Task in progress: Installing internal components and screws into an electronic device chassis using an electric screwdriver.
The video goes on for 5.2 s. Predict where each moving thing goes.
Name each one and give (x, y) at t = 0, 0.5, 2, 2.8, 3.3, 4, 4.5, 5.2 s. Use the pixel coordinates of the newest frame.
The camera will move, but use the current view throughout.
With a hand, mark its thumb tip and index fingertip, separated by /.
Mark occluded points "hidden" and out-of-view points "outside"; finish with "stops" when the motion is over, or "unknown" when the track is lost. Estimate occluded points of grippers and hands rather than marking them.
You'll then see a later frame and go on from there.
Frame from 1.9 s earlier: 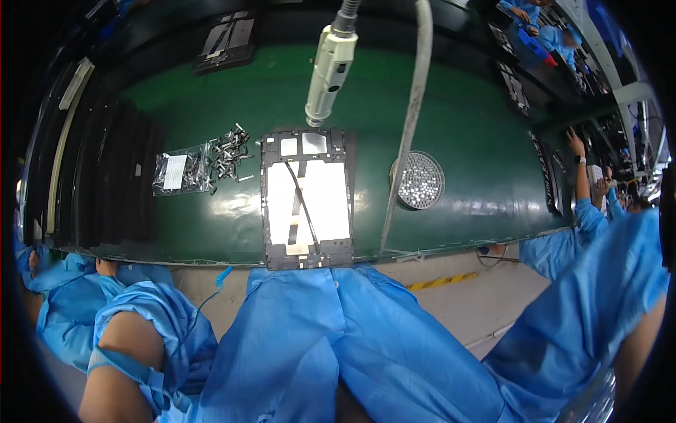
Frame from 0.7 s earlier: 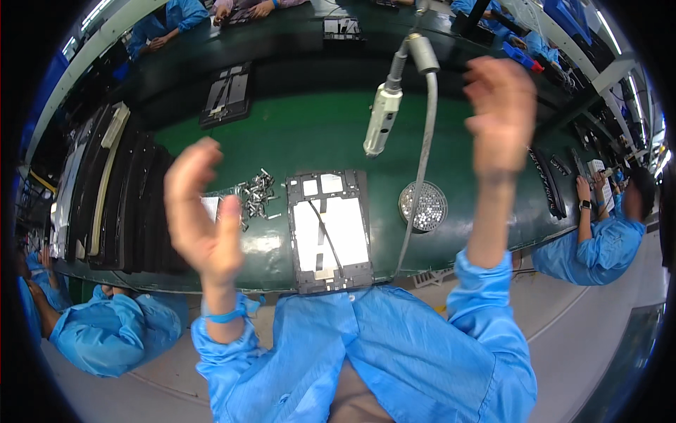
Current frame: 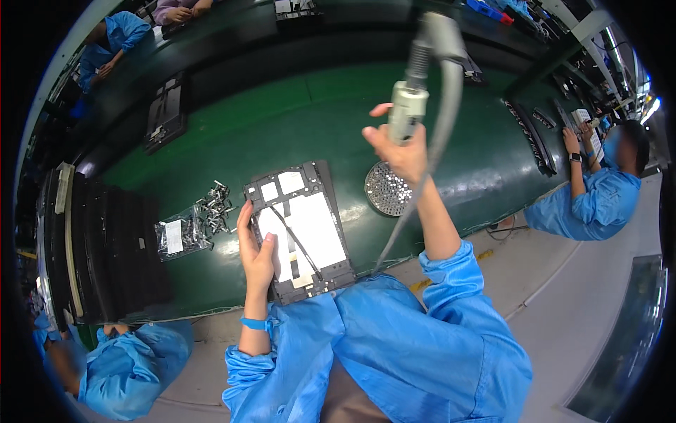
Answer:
white corded electric screwdriver: (406, 114) (436, 139) (446, 145) (423, 119) (393, 119) (346, 115) (338, 111) (326, 116)
small metal component with flex cable: hidden hidden hidden (237, 196) (250, 182) (252, 184) (254, 182) (256, 180)
left hand: (270, 233)/(250, 205) (266, 237)/(248, 210) (276, 239)/(262, 212) (233, 201)/(235, 200) (245, 180)/(244, 179) (247, 185)/(248, 180) (249, 182)/(250, 179) (252, 182)/(251, 183)
right hand: (365, 132)/(375, 116) (396, 141)/(404, 126) (391, 147)/(400, 134) (352, 137)/(363, 114) (313, 143)/(321, 119) (252, 156)/(256, 131) (243, 151)/(247, 127) (240, 153)/(244, 131)

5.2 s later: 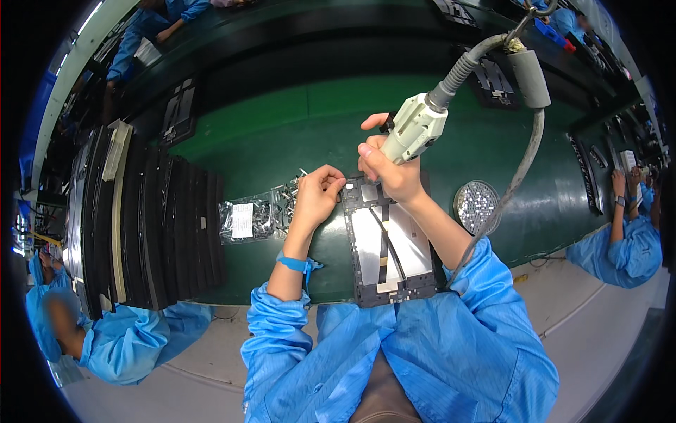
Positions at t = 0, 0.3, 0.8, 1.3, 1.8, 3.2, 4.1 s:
white corded electric screwdriver: (412, 130) (411, 131) (406, 139) (400, 157) (401, 158) (414, 128) (537, 89)
black and silver tablet chassis: (389, 240) (389, 240) (402, 255) (397, 257) (396, 258) (396, 265) (382, 95)
small metal component with flex cable: (346, 179) (349, 178) (363, 193) (363, 199) (364, 201) hidden hidden
left hand: (342, 181)/(341, 181) (343, 179)/(342, 179) (358, 195)/(360, 196) (362, 195)/(360, 198) (362, 196)/(360, 198) (402, 309)/(362, 282) (324, 125)/(321, 112)
right hand: (362, 147)/(366, 126) (360, 149)/(364, 129) (357, 161)/(362, 141) (357, 173)/(362, 155) (358, 174)/(363, 156) (378, 140)/(380, 112) (507, 84)/(512, 75)

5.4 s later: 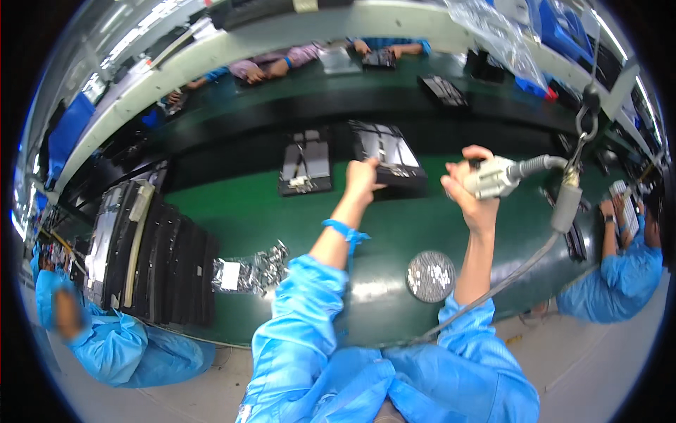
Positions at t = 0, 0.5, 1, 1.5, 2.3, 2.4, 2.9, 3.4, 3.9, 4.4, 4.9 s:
white corded electric screwdriver: (491, 179) (473, 239) (471, 238) (467, 240) (465, 251) (464, 252) (467, 249) (470, 246) (465, 238) (455, 239) (450, 237)
black and silver tablet chassis: (387, 153) (347, 283) (349, 288) stops
small metal component with flex cable: hidden hidden hidden hidden hidden hidden hidden hidden (281, 268) (292, 250) (314, 243)
left hand: (376, 158)/(379, 164) (321, 321)/(312, 296) (321, 318)/(313, 300) (317, 317)/(313, 303) (315, 318)/(312, 304) (315, 318)/(313, 304) (315, 318)/(313, 305) (317, 318)/(316, 305) (280, 273)/(279, 267) (290, 253)/(293, 249) (306, 242)/(309, 235)
right hand: (444, 178)/(463, 155) (438, 239)/(447, 228) (439, 239)/(446, 229) (435, 241)/(443, 231) (432, 250)/(439, 239) (435, 244)/(446, 236) (434, 248)/(441, 236) (438, 245)/(444, 232) (432, 240)/(443, 219) (420, 245)/(431, 220) (417, 243)/(426, 219)

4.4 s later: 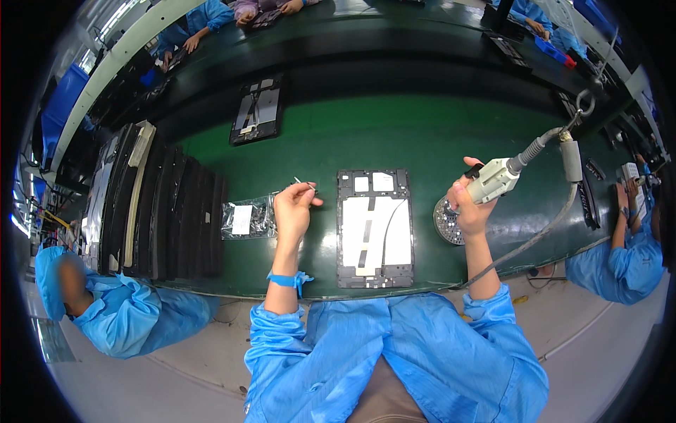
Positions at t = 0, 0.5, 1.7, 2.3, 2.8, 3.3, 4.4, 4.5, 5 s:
white corded electric screwdriver: (490, 182) (485, 179) (474, 178) (465, 177) (419, 159) (389, 152) (377, 158) (375, 159) (361, 172)
black and silver tablet chassis: (375, 228) (375, 228) (375, 228) (375, 228) (390, 247) stops
small metal component with flex cable: (314, 188) (336, 181) (342, 173) (345, 177) (353, 195) (352, 196) (351, 198) (351, 199) hidden
left hand: (311, 191)/(315, 187) (328, 180)/(331, 173) (338, 173)/(338, 170) (341, 178)/(341, 175) (348, 196)/(348, 195) stops
right hand: (455, 184)/(466, 160) (452, 182)/(461, 158) (440, 182)/(449, 158) (429, 182)/(437, 158) (376, 171)/(382, 150) (347, 165)/(352, 148) (339, 168)/(345, 155) (339, 169)/(345, 156) (331, 178)/(335, 166)

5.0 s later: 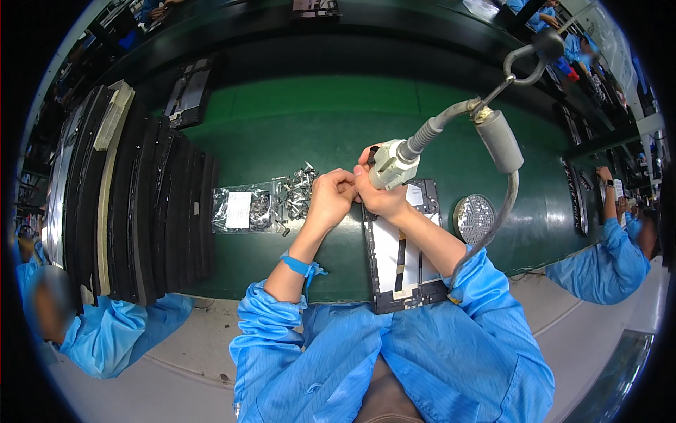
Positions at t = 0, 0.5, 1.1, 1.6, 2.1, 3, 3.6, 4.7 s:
white corded electric screwdriver: (392, 166) (409, 142) (483, 136) (502, 141) (495, 149) (482, 155) (463, 161) (387, 121)
black and silver tablet chassis: (406, 246) (405, 247) (417, 250) (392, 83) (423, 59) stops
left hand: (358, 185)/(358, 183) (347, 203)/(345, 192) (372, 288)/(355, 265) (348, 103)/(332, 99) (383, 152)/(384, 148) (391, 161)/(391, 173) (395, 172)/(386, 138) (392, 169)/(386, 155)
right hand: (355, 168)/(363, 157) (373, 160)/(384, 136) (467, 148)/(476, 127) (493, 148)/(510, 139) (487, 151)/(499, 146) (470, 160)/(480, 148) (460, 166)/(469, 157) (475, 156)/(481, 151)

